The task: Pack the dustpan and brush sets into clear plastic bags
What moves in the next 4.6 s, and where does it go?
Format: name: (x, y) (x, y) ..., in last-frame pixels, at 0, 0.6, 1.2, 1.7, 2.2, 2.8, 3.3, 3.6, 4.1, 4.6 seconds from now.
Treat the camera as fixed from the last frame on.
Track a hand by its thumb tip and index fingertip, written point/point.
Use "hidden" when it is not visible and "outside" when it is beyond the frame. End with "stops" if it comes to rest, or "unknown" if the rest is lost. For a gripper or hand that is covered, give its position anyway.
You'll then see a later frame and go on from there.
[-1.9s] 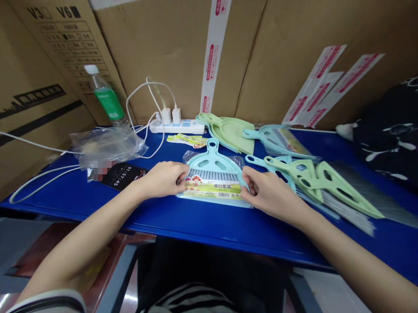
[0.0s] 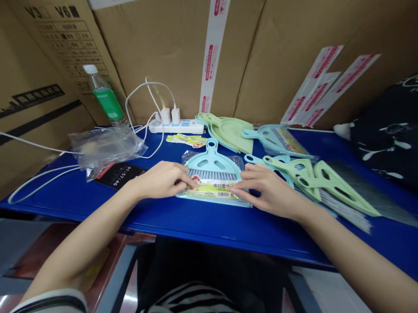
left hand: (181, 182)/(196, 191) (175, 178)/(188, 189) (172, 177)/(181, 188) (178, 179)/(184, 188) (177, 179)/(183, 189) (179, 178)/(183, 188) (190, 186)/(204, 187) (187, 183)/(200, 188) (171, 176)/(184, 186) (187, 185)/(184, 196)
right hand: (231, 189)/(229, 195) (237, 189)/(256, 201) (237, 184)/(251, 197) (235, 190)/(227, 190) (234, 191)/(224, 192) (234, 190)/(224, 191) (226, 198)/(211, 191) (229, 196)/(215, 190) (239, 189)/(239, 195) (247, 175)/(250, 177)

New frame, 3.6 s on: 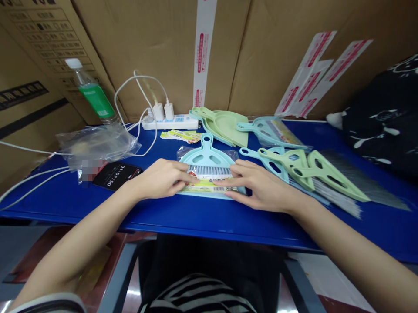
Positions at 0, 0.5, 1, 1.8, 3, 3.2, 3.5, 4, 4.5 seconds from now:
bagged blue dustpan and brush set: (207, 168) (207, 170) (212, 167) (241, 141) (273, 129) (278, 127) stops
left hand: (182, 180)/(196, 184) (166, 173)/(180, 183) (182, 181)/(180, 193) (206, 187)/(218, 187) (199, 184)/(201, 184) (199, 184)/(200, 185) (196, 179)/(201, 177) (223, 140)/(226, 139) (221, 134)/(220, 140)
right hand: (224, 191)/(210, 185) (234, 182)/(235, 189) (242, 168)/(245, 170) (260, 142)/(253, 134) unknown

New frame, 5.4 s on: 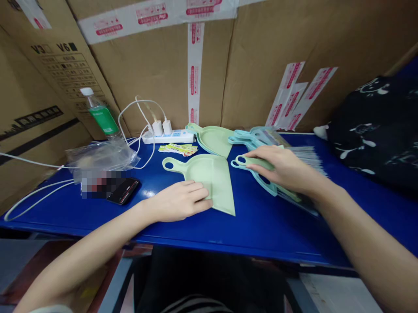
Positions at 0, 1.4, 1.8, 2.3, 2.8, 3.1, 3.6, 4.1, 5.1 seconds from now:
green dustpan: (210, 181) (213, 209) (214, 208) (213, 208) (206, 208) (200, 207) (198, 208) (201, 207) (203, 206)
green brush with dark gray bristles: (287, 163) (203, 202) (204, 202) (204, 202) (196, 202) (190, 202) (187, 202) (192, 202) (196, 202)
yellow and white label card: hidden hidden hidden hidden hidden (182, 151) (181, 151) (190, 164) (219, 204)
left hand: (204, 200)/(206, 203) (188, 181)/(190, 188) (193, 185)/(189, 191) (189, 189)/(188, 192) (183, 191)/(177, 195) (180, 194)/(170, 196) stops
right hand: (245, 164)/(239, 162) (205, 216)/(193, 181) (201, 218)/(189, 183) (200, 218)/(187, 183) (197, 209)/(186, 182) (203, 168)/(193, 163) (192, 152)/(188, 160) unknown

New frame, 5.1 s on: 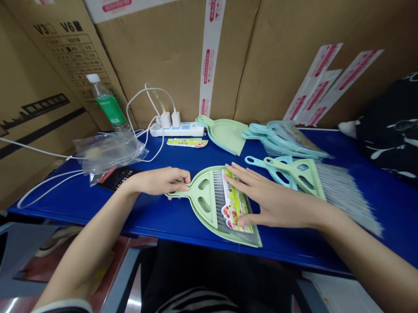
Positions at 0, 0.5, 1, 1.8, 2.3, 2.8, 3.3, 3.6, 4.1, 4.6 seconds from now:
green dustpan: (221, 204) (221, 204) (221, 204) (221, 205) (221, 204) (220, 205) (221, 206) (220, 205) (226, 199) (246, 180)
green brush with dark gray bristles: (216, 200) (215, 200) (216, 200) (216, 200) (215, 200) (214, 200) (215, 200) (214, 200) (220, 193) (240, 173)
yellow and white label card: (235, 203) (234, 203) (234, 203) (234, 202) (233, 204) (233, 204) (235, 202) (235, 202) (243, 199) (268, 181)
clear plastic bag: hidden hidden hidden hidden hidden hidden (109, 153) (108, 153) (112, 155) (149, 167)
left hand: (192, 190)/(180, 191) (193, 190)/(181, 191) (193, 189)/(180, 191) (193, 189)/(180, 192) (192, 190)/(180, 192) (189, 188)/(181, 193) (140, 150)/(132, 144) (137, 152)/(136, 150) (141, 151)/(142, 150) (178, 185)/(178, 192)
right hand: (232, 225)/(219, 176) (230, 226)/(216, 176) (230, 227)/(215, 178) (232, 230)/(217, 173) (228, 234)/(212, 177) (229, 224)/(213, 174) (230, 165)/(220, 161) (228, 165)/(223, 172) (242, 159)/(236, 170) (266, 144)/(256, 153)

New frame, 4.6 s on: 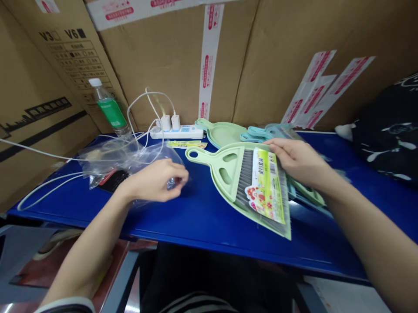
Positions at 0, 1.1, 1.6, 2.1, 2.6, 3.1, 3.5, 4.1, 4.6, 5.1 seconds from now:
green dustpan: (245, 183) (245, 193) (241, 197) (228, 198) (222, 196) (227, 198) (222, 197) (221, 198) (219, 192) (215, 190)
green brush with dark gray bristles: (239, 176) (238, 187) (234, 190) (223, 191) (217, 190) (222, 192) (218, 192) (217, 192) (215, 188) (210, 187)
yellow and white label card: (266, 183) (264, 191) (261, 197) (245, 198) (238, 196) (244, 198) (238, 199) (235, 199) (233, 194) (228, 193)
clear plastic bag: (149, 170) (177, 182) (183, 183) (193, 192) (189, 195) (194, 195) (198, 193) (199, 194) (200, 190) (202, 190)
left hand: (178, 187)/(178, 194) (192, 179)/(198, 182) (202, 202)/(202, 203) (198, 199)/(205, 200) (183, 170)/(189, 171) (167, 173)/(175, 173) (179, 173)/(177, 165) (178, 173)/(178, 168) (176, 171)/(177, 167) (169, 169)/(175, 165)
right hand: (264, 146)/(255, 155) (259, 156)/(253, 167) (258, 157)/(250, 169) (249, 160)/(241, 172) (245, 162)/(235, 172) (249, 162)/(240, 171) (243, 163)/(234, 173) (237, 158)/(232, 167) (238, 163)/(231, 163) (240, 160)/(233, 161)

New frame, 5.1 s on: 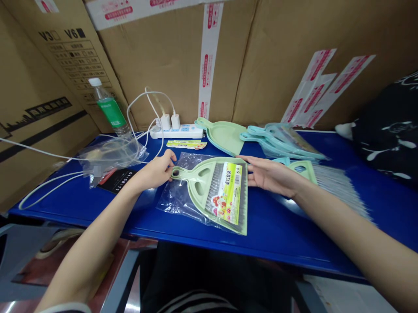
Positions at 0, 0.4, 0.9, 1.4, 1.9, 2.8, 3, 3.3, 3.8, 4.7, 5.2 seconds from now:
green dustpan: (214, 190) (211, 184) (216, 186) (216, 186) (211, 184) (208, 185) (207, 186) (204, 185) (204, 186) (204, 186) (208, 177)
green brush with dark gray bristles: (210, 186) (207, 182) (211, 182) (211, 183) (207, 181) (204, 182) (203, 183) (200, 181) (200, 182) (201, 178) (207, 173)
yellow and white label card: (227, 192) (226, 188) (228, 188) (228, 189) (223, 186) (221, 190) (220, 190) (216, 188) (215, 189) (212, 195) (211, 187)
clear plastic bag: (201, 189) (204, 187) (209, 188) (210, 189) (209, 187) (208, 190) (207, 191) (212, 192) (212, 192) (215, 199) (213, 192)
left hand: (169, 169)/(175, 164) (165, 168)/(175, 162) (168, 169)/(178, 165) (168, 170)/(178, 165) (165, 167)/(175, 162) (164, 166)/(172, 160) (162, 166)/(171, 160) (160, 165)/(168, 158) (160, 165)/(169, 158) (202, 228)/(208, 213) (189, 199)/(192, 211)
right hand: (239, 159)/(232, 160) (237, 166)/(233, 155) (231, 168)/(225, 168) (231, 172)/(221, 166) (234, 169)/(224, 158) (236, 181)/(237, 164) (235, 180)/(238, 166) (239, 180)/(243, 166) (243, 176)/(239, 169) (237, 172)/(227, 170) (254, 187)/(244, 183)

